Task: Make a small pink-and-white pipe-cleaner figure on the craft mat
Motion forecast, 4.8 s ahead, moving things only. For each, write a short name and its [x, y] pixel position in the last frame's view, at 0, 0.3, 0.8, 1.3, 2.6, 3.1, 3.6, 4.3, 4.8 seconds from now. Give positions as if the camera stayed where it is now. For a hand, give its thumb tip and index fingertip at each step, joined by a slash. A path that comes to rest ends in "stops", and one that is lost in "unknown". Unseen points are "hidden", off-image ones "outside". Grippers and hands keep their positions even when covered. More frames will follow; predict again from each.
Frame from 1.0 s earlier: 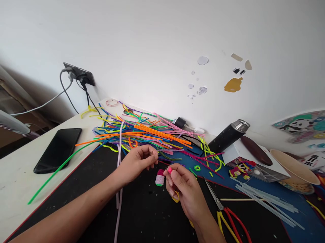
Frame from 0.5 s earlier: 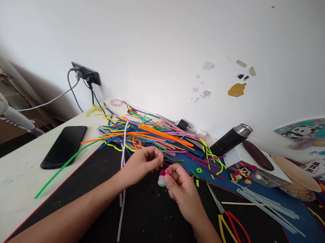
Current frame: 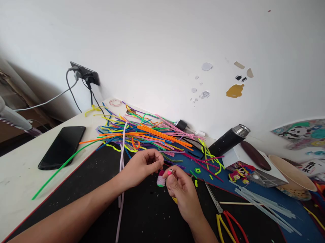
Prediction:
pink lighter: [171, 173] [169, 175] [169, 175] [169, 174] [179, 171] [182, 169] [180, 170] [180, 172] [177, 173]
short black pipe-cleaner piece: [166, 164] [166, 166] [167, 168] [167, 167] [167, 164] [168, 166] [168, 167] [168, 169] [167, 171]
left hand: [166, 164]/[162, 165] [169, 167]/[163, 168] [170, 170]/[164, 170] [170, 170]/[164, 170] [165, 165]/[162, 167] [166, 166]/[163, 168] [167, 169]/[164, 172] [170, 165]/[164, 176] [170, 169]/[164, 177]
right hand: [169, 173]/[164, 179] [163, 172]/[171, 188] [162, 174]/[162, 187] [162, 173]/[162, 186] [172, 169]/[173, 176] [174, 166]/[173, 170] [171, 168]/[170, 167] [170, 170]/[170, 171] [169, 172]/[168, 173]

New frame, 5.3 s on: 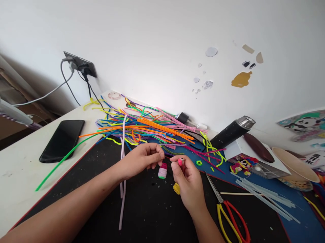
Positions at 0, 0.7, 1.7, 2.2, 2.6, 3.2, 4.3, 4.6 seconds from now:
pink lighter: [180, 163] [171, 167] [168, 167] [168, 167] [169, 166] [181, 162] [187, 161] [184, 163]
left hand: [170, 155]/[161, 160] [167, 159]/[162, 162] [170, 163]/[163, 167] [170, 164]/[164, 168] [171, 164]/[164, 168] [170, 164]/[163, 167] [171, 163]/[164, 168] [172, 164]/[164, 169]
right hand: [174, 161]/[171, 162] [166, 165]/[171, 181] [162, 167]/[160, 178] [163, 167]/[162, 178] [164, 166]/[163, 178] [174, 159]/[175, 169] [179, 158]/[176, 163] [175, 161]/[172, 161]

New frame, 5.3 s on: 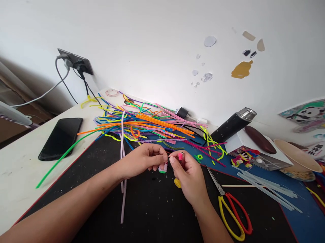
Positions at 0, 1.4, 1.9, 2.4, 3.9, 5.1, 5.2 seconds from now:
pink lighter: [180, 157] hidden [181, 158] [179, 159] [179, 162] [174, 162] [176, 160]

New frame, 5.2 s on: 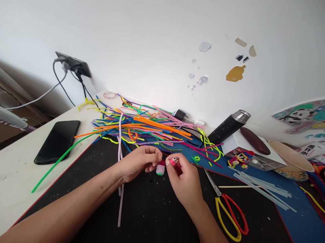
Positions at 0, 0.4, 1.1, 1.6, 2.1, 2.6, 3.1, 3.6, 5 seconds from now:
pink lighter: [173, 162] [152, 179] [151, 202] stops
red and yellow scissors: [220, 197] [220, 197] [220, 197] [220, 198] [221, 197] [235, 210] [204, 199] [176, 182] [171, 180]
short black pipe-cleaner piece: [164, 157] [160, 150] [161, 153] [161, 154] [161, 153] [160, 152] stops
left hand: [161, 161]/[159, 162] [160, 151]/[155, 154] [162, 154]/[157, 156] [161, 156]/[155, 157] [161, 156]/[155, 158] [160, 154]/[156, 156] [159, 151]/[154, 154] [159, 152]/[155, 155] [158, 154]/[156, 155]
right hand: [168, 162]/[166, 163] [146, 181]/[146, 183] [170, 196]/[169, 184] [229, 212]/[225, 200] [228, 212]/[224, 202] [234, 214]/[223, 208] [237, 222]/[190, 198] [169, 175]/[166, 182] [156, 174]/[162, 183]

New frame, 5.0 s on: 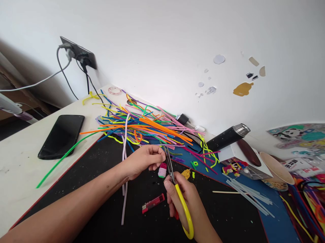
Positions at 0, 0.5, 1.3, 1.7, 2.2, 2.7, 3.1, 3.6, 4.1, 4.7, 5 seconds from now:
red and yellow scissors: [175, 186] [174, 185] [174, 185] [174, 186] [174, 186] [174, 189] [179, 188] [181, 191] [184, 181] [184, 182] [187, 181]
short black pipe-cleaner piece: [167, 157] [166, 157] [167, 157] [166, 158] [167, 159] [167, 160] [168, 160] [169, 160] [171, 173] [172, 177] [175, 175]
left hand: [166, 161]/[163, 161] [165, 161]/[164, 162] [164, 162]/[163, 162] [163, 163]/[163, 163] [163, 163]/[163, 164] [163, 165]/[163, 166] [164, 165]/[163, 165] [167, 164]/[163, 165] [171, 175]/[167, 174] [173, 182]/[168, 181] [177, 175]/[171, 177]
right hand: [163, 179]/[165, 187] [162, 179]/[165, 187] [161, 179]/[165, 187] [163, 181]/[165, 189] [164, 182]/[165, 189] [163, 185]/[166, 192] [167, 180]/[167, 189] [174, 188]/[169, 186] [173, 173]/[173, 177] [172, 173]/[173, 179] [176, 172]/[176, 178]

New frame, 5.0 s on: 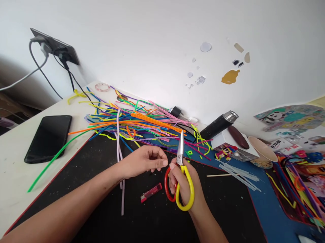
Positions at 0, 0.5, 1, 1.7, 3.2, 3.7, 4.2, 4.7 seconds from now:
red and yellow scissors: [180, 167] [180, 168] [180, 169] [180, 170] [201, 185] stops
left hand: [170, 163]/[166, 166] [171, 167]/[167, 168] [169, 164]/[166, 167] [169, 159]/[164, 164] [157, 153]/[151, 155] [156, 157]/[151, 160] [152, 171]/[148, 175] [149, 171]/[144, 173]
right hand: [170, 161]/[171, 166] [171, 161]/[170, 168] [171, 162]/[170, 168] [171, 164]/[170, 168] [202, 189]/[201, 183] [178, 191]/[172, 189] [172, 193]/[168, 192] [177, 191]/[172, 191]

